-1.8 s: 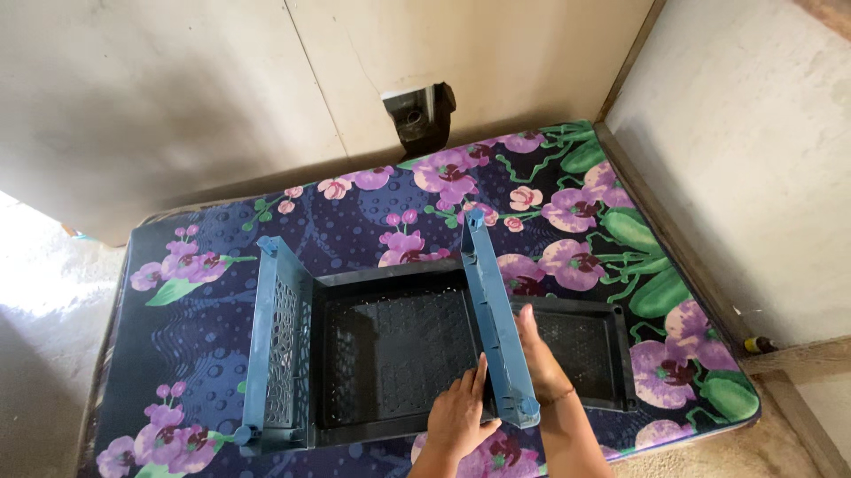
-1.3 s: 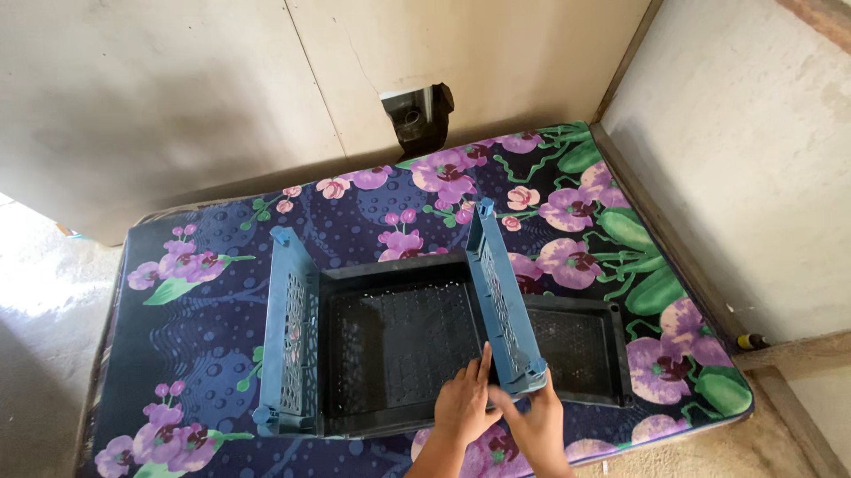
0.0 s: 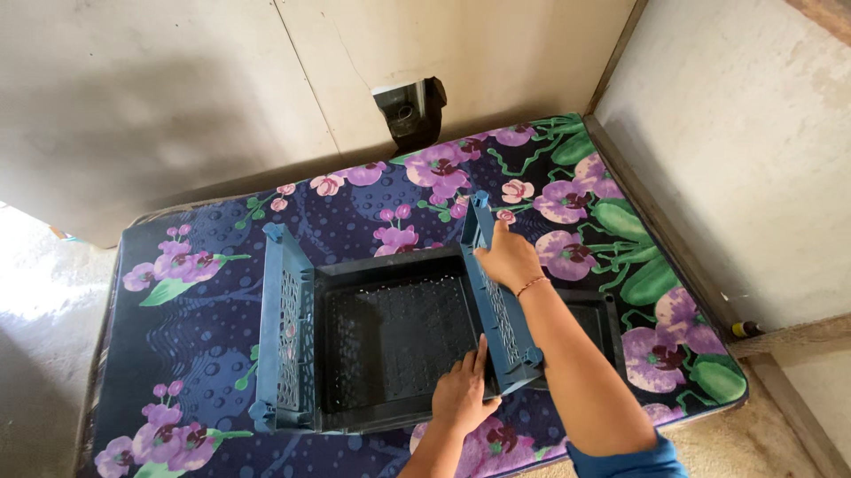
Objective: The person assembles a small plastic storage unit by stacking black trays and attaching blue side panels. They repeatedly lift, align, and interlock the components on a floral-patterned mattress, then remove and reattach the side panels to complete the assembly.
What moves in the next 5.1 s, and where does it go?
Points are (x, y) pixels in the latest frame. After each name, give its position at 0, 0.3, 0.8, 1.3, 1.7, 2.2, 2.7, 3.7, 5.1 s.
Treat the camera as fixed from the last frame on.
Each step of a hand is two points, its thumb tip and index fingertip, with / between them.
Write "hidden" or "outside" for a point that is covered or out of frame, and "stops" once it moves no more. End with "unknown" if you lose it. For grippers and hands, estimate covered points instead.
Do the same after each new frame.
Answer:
blue lattice side panel: (497, 295) (500, 294) (499, 297) (495, 289) (492, 285) (493, 294) (495, 293) (516, 246) (579, 339)
black perforated plastic tray: (399, 339) (401, 338) (399, 339) (399, 340) (397, 338) (398, 340) (402, 341) (401, 337) (393, 321)
left hand: (499, 401)/(478, 335) (499, 399)/(479, 335) (495, 401)/(476, 335) (497, 401)/(478, 334) (497, 400)/(477, 334) (497, 402)/(478, 335) (496, 400)/(478, 333) (502, 396)/(480, 339) (553, 366)/(524, 348)
right hand: (476, 251)/(502, 227) (494, 253)/(516, 225) (470, 282)/(503, 240) (506, 363)/(530, 339) (497, 353)/(527, 333) (474, 274)/(500, 265) (486, 276)/(506, 264) (532, 229)/(543, 226) (578, 357)/(573, 361)

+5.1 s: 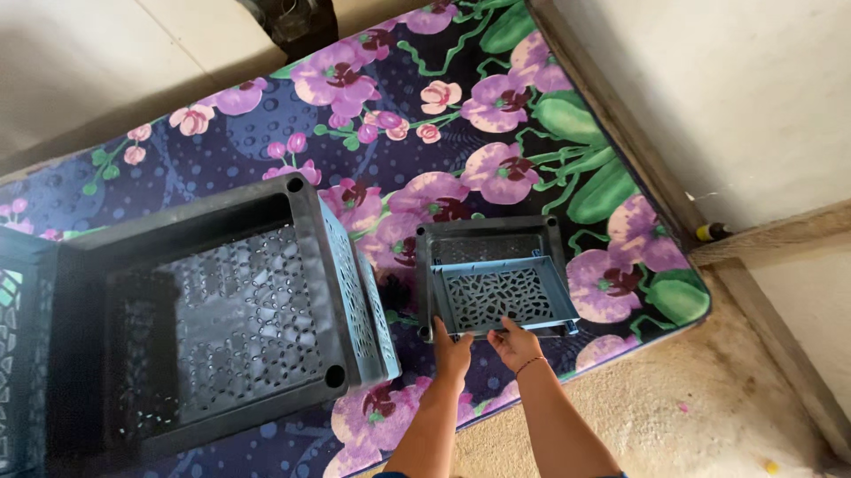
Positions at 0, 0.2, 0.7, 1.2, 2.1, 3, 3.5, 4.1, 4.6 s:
blue lattice side panel: (501, 295) (494, 293) (480, 298) stops
blue lattice side panel: (20, 352) (20, 352) (20, 352) (20, 352) (38, 318) (41, 330) (38, 338) outside (18, 436)
black perforated plastic tray: (206, 325) (206, 325) (206, 325) (206, 325) (255, 320) (246, 330) (239, 338) (214, 370) (147, 438)
left hand: (469, 332)/(435, 313) (469, 335)/(442, 317) (485, 342)/(450, 315) (417, 410)/(391, 354) (19, 458)/(10, 448) outside outside outside outside
right hand: (503, 314)/(498, 318) (497, 312)/(493, 315) (479, 316)/(471, 318) (446, 306)/(440, 299) (127, 466)/(135, 428) (135, 457)/(146, 431) (139, 459)/(136, 434) outside/(135, 467) outside/(21, 423)

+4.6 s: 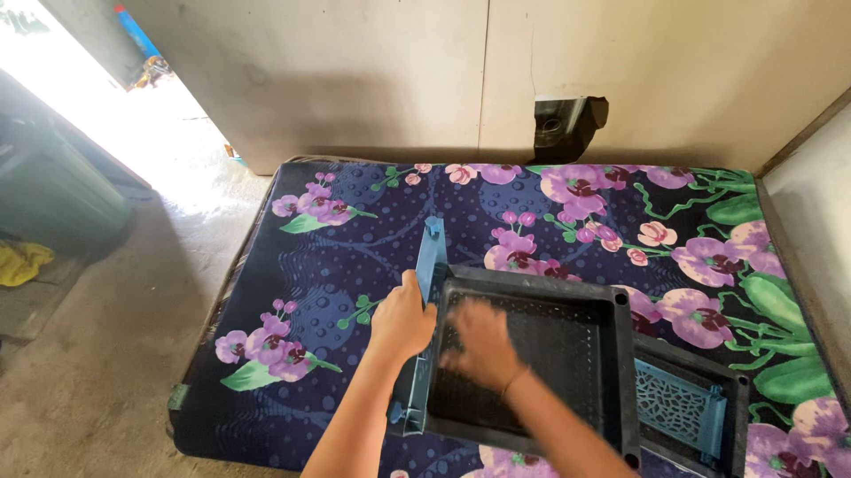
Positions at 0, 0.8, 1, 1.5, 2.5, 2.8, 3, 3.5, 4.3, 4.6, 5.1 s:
blue lattice side panel: (422, 323) (427, 336) (469, 284) (433, 285) (485, 319) (562, 298) (622, 302) (765, 353) (681, 379) (703, 375) (687, 379)
black perforated plastic tray: (525, 365) (530, 364) (543, 355) (538, 359) (549, 324) (549, 324) (549, 324) (549, 324) (549, 324) (549, 324) (538, 323)
left hand: (429, 304)/(413, 289) (425, 316)/(415, 273) (436, 302)/(426, 257) (408, 286)/(400, 258) (460, 314)/(461, 295) (560, 310)/(535, 290) (656, 332)/(617, 301) (774, 437)/(749, 392) (746, 430)/(748, 404) (634, 377)/(642, 360) (467, 353)/(431, 328)
right hand: (444, 362)/(450, 316) (458, 287)/(454, 270) (469, 283)/(462, 264) (473, 285)/(463, 256) (545, 337)/(569, 308) (573, 405)/(603, 365) (668, 414)/(687, 385) (798, 417)/(787, 402) (698, 412)/(685, 424) (675, 380)/(665, 380) (609, 374)/(624, 377)

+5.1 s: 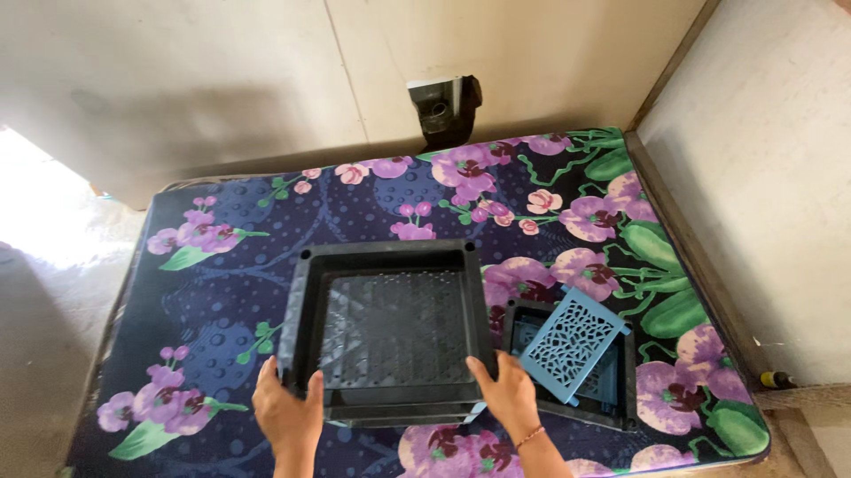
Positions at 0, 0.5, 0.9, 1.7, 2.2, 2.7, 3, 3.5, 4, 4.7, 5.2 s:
black perforated plastic tray: (386, 327) (387, 324) (386, 327) (381, 353) (376, 359) (380, 361) (381, 359) (382, 353) stops
left hand: (319, 373)/(272, 356) (314, 367)/(287, 367) (306, 373)/(286, 372) (296, 415)/(273, 405) (294, 344)/(277, 344) (297, 351)/(283, 346) (297, 350)/(282, 349) (297, 344)/(280, 336) stops
right hand: (470, 360)/(492, 357) (474, 362)/(501, 356) (475, 366)/(499, 361) (454, 292)/(480, 271) (456, 295)/(476, 281) stops

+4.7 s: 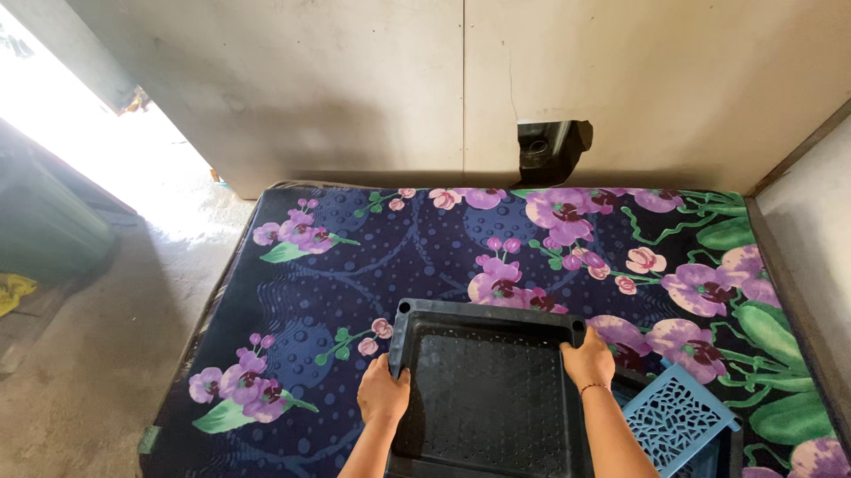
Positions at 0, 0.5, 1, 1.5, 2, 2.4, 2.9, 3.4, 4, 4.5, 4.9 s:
left hand: (405, 370)/(393, 362) (403, 372)/(389, 363) (407, 334)/(389, 319) (410, 334)/(389, 323) (411, 327)/(397, 327) (413, 327)/(399, 325) (409, 404)/(385, 394) (407, 399)/(389, 391) (407, 388)/(384, 379) (405, 399)/(383, 393) (405, 427)/(380, 425)
right hand: (563, 344)/(583, 334) (563, 345)/(582, 336) (565, 350)/(585, 339) (563, 352)/(588, 343) (566, 345)/(580, 339) (565, 344)/(583, 341) (569, 344)/(587, 339) (571, 343)/(585, 340) (571, 422)/(595, 418) (574, 412)/(598, 416) (573, 455)/(603, 456)

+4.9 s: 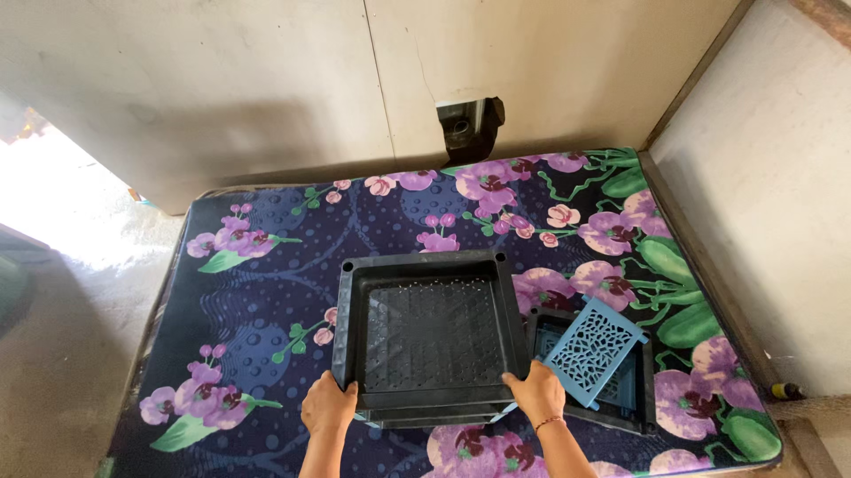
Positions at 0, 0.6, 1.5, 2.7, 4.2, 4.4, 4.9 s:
black perforated plastic tray: (428, 333) (427, 332) (425, 326) (424, 335) (710, 341) (678, 351) (635, 360)
left hand: (356, 384)/(333, 387) (353, 378)/(332, 381) (349, 382)/(329, 385) (344, 389)/(341, 387) (617, 350)/(602, 325) (593, 356)/(583, 331) (566, 366)/(551, 343)
right hand: (504, 377)/(530, 373) (511, 369)/(536, 360) (513, 365)/(537, 351) (511, 368)/(529, 362) (781, 423)/(790, 429) (742, 421)/(760, 424) (691, 410)/(704, 418)

